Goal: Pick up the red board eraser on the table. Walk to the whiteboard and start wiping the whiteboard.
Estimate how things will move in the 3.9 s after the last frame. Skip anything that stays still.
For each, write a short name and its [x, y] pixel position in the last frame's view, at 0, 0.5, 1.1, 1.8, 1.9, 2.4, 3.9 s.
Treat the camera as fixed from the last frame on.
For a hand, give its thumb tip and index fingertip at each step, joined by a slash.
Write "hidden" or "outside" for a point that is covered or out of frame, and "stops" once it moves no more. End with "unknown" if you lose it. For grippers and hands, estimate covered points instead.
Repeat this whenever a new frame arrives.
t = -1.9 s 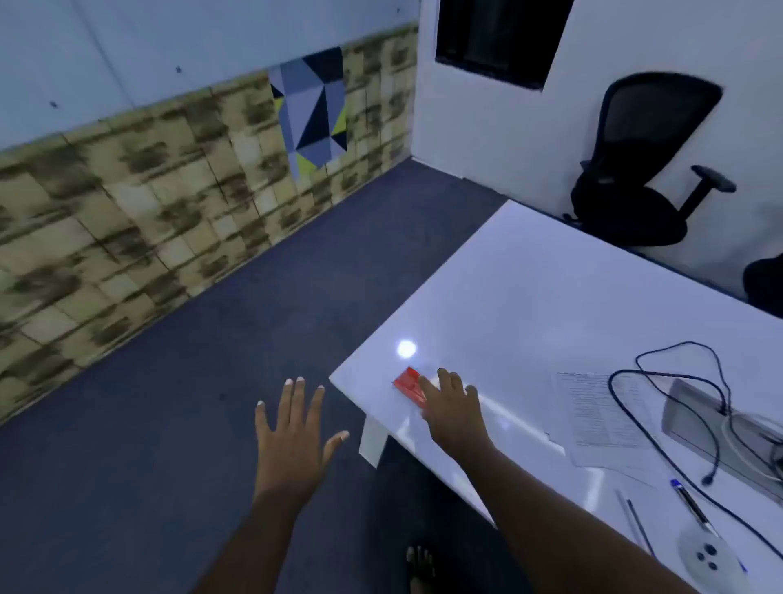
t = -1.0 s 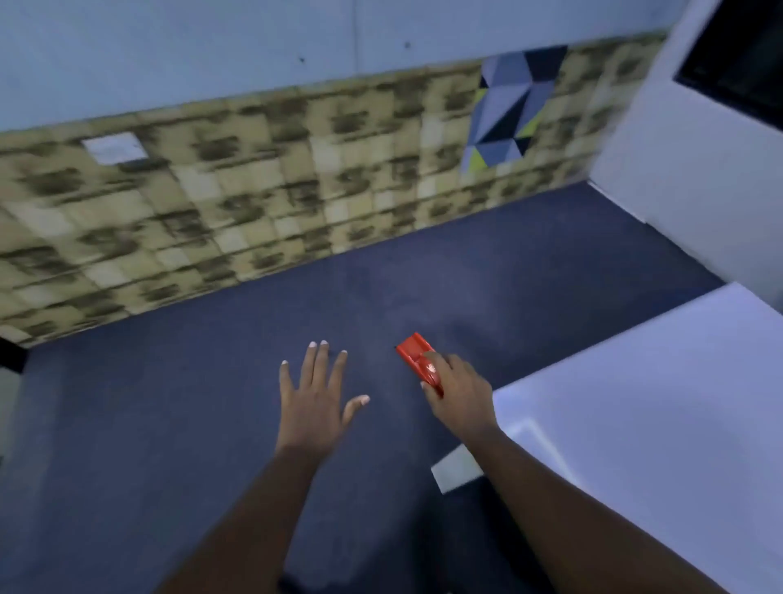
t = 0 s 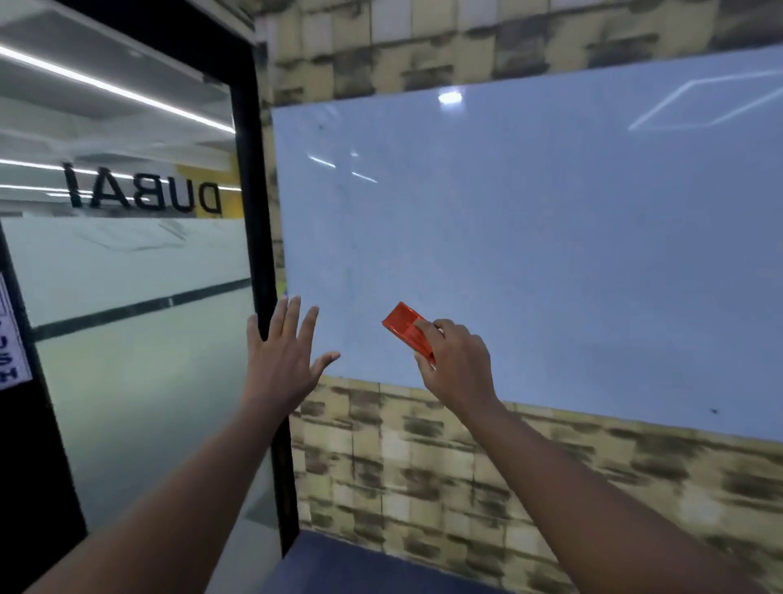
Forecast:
red board eraser: [411, 332] [344, 206] [304, 168] [297, 151] [294, 149] [292, 141] [291, 142]
left hand: [332, 341]/[305, 311] [273, 229]/[252, 211] [243, 200]/[235, 186] [276, 181]/[272, 170] [275, 180]/[271, 165] [277, 162]/[270, 147] [276, 176]/[275, 163]
right hand: [422, 356]/[425, 324] [350, 222]/[353, 198] [306, 183]/[306, 165] [297, 166]/[297, 150] [295, 163]/[294, 148] [291, 153]/[291, 141] [288, 156]/[288, 142]

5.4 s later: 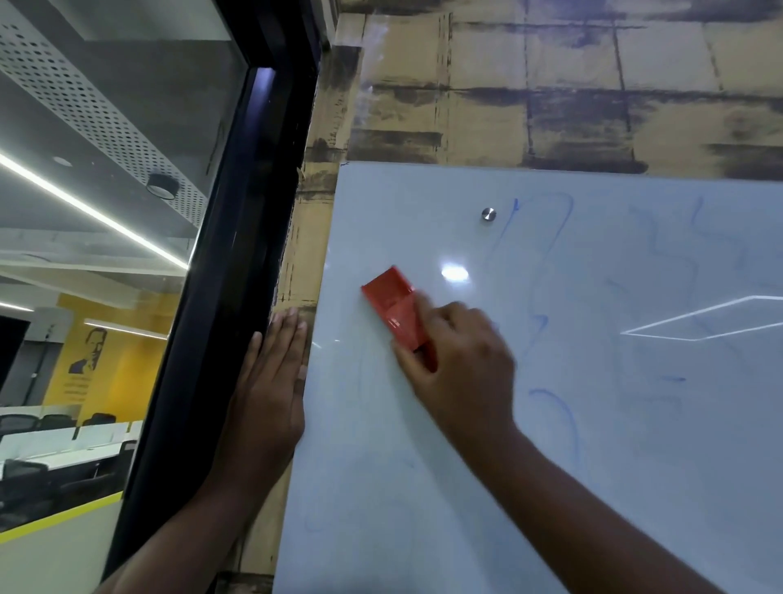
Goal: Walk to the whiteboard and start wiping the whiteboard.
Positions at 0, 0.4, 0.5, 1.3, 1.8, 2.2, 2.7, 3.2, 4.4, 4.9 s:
red board eraser: [400, 311] [401, 336] [467, 319] [453, 363] [347, 493] [502, 416] outside outside [392, 566] outside
left hand: [289, 370]/[297, 323] [289, 387]/[296, 338] [288, 394]/[296, 347] [286, 416]/[293, 365] [290, 415]/[293, 365] [283, 437]/[289, 389] [281, 461]/[285, 408] [281, 457]/[286, 410] [272, 515]/[278, 460] [260, 586]/[267, 521]
right hand: [399, 348]/[419, 304] [422, 362]/[442, 314] [461, 343]/[493, 298] [446, 391]/[479, 344] [353, 537]/[375, 461] [481, 447]/[520, 398] outside/[356, 573] outside/[347, 564] outside/[417, 551] outside

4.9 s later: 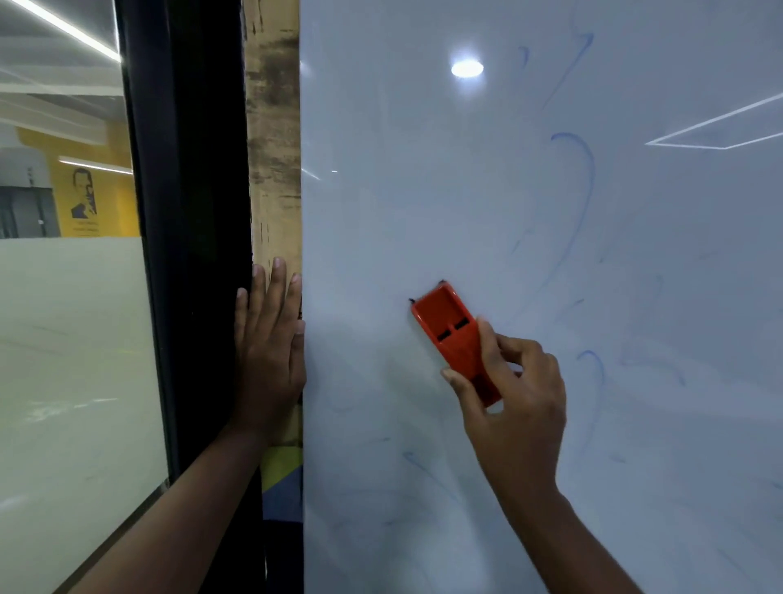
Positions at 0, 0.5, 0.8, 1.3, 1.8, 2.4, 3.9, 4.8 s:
red board eraser: [458, 342] [350, 429] [417, 360] [405, 406] [366, 476] [382, 476] [356, 557] outside
left hand: [292, 317]/[287, 271] [292, 319]/[288, 273] [292, 320]/[288, 274] [292, 329]/[287, 283] [297, 387]/[285, 339] [300, 420]/[286, 379] [293, 505]/[295, 450] [294, 509]/[297, 448]
right hand: [455, 368]/[488, 325] [362, 453]/[368, 397] [413, 385]/[443, 341] [421, 440]/[440, 395] [375, 508]/[382, 457] [390, 502]/[398, 454] [354, 584]/[359, 539] outside

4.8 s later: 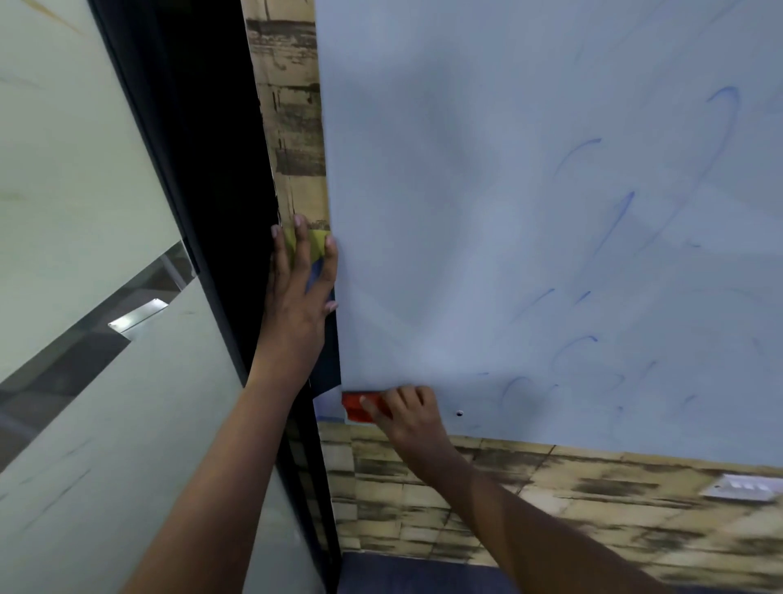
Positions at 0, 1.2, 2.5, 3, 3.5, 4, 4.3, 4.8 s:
red board eraser: [371, 408] [443, 368] [418, 416] [514, 435] [489, 405] [531, 383] [412, 387] [549, 399]
left hand: [325, 295]/[323, 231] [340, 299]/[320, 234] [405, 369]/[397, 301] [405, 369]/[394, 302] [407, 370]/[396, 305] [372, 364]/[365, 316] [369, 366]/[366, 318] [398, 341]/[391, 301]
right hand: [388, 410]/[375, 391] [442, 385]/[464, 355] [414, 422]/[415, 423] [516, 434]/[513, 444] [497, 402]/[499, 414] [526, 378]/[557, 386] [404, 405]/[429, 370] [552, 393]/[579, 399]

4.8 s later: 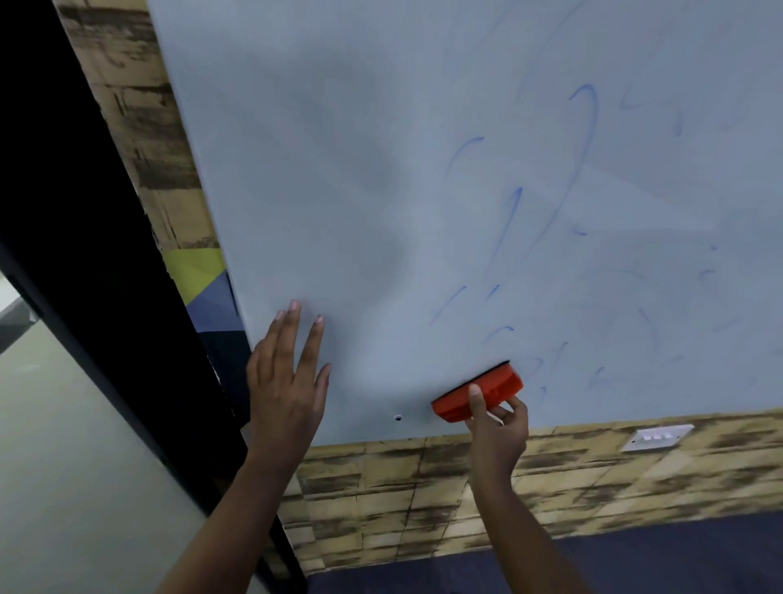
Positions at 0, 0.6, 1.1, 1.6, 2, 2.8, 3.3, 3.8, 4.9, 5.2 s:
red board eraser: [477, 392] [430, 379] [394, 376] [475, 308] [439, 344] [481, 249] [472, 247] [558, 133] [429, 122] outside
left hand: [319, 358]/[305, 318] [325, 365]/[308, 318] [334, 359]/[311, 314] [345, 385]/[324, 311] [319, 403]/[308, 309] [346, 269]/[321, 213] [358, 195]/[331, 119] [354, 200]/[332, 126] [326, 156]/[299, 74] outside
right hand: [479, 386]/[505, 388] [403, 391]/[440, 368] [391, 401]/[409, 348] [464, 334]/[493, 286] [440, 370]/[449, 321] [475, 273]/[501, 224] [461, 279]/[488, 229] [537, 158]/[589, 97] [432, 135]/[467, 62] outside

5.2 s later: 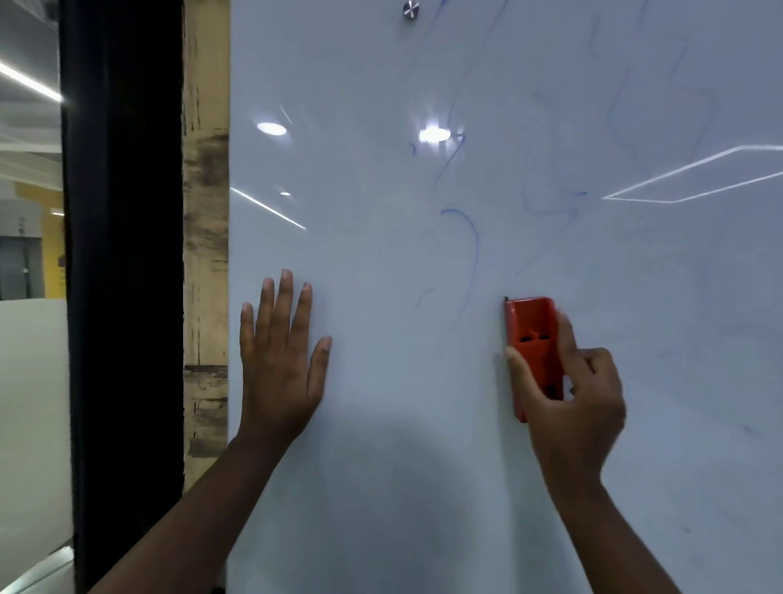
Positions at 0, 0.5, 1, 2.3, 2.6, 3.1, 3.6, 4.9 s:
red board eraser: [535, 354] [378, 352] [472, 269] [410, 202] [485, 149] [388, 173] [369, 189] [442, 62]
left hand: [317, 336]/[297, 287] [316, 340]/[300, 290] [317, 341]/[301, 293] [308, 244]/[290, 192] [310, 247]/[292, 194] [310, 248]/[292, 196] [306, 208]/[284, 157] [348, 102]/[329, 48]
right hand: [520, 353]/[576, 313] [380, 355]/[398, 309] [463, 279]/[499, 236] [415, 209]/[432, 157] [474, 160]/[509, 111] [400, 173]/[413, 123] [372, 208]/[376, 150] [447, 82]/[469, 25]

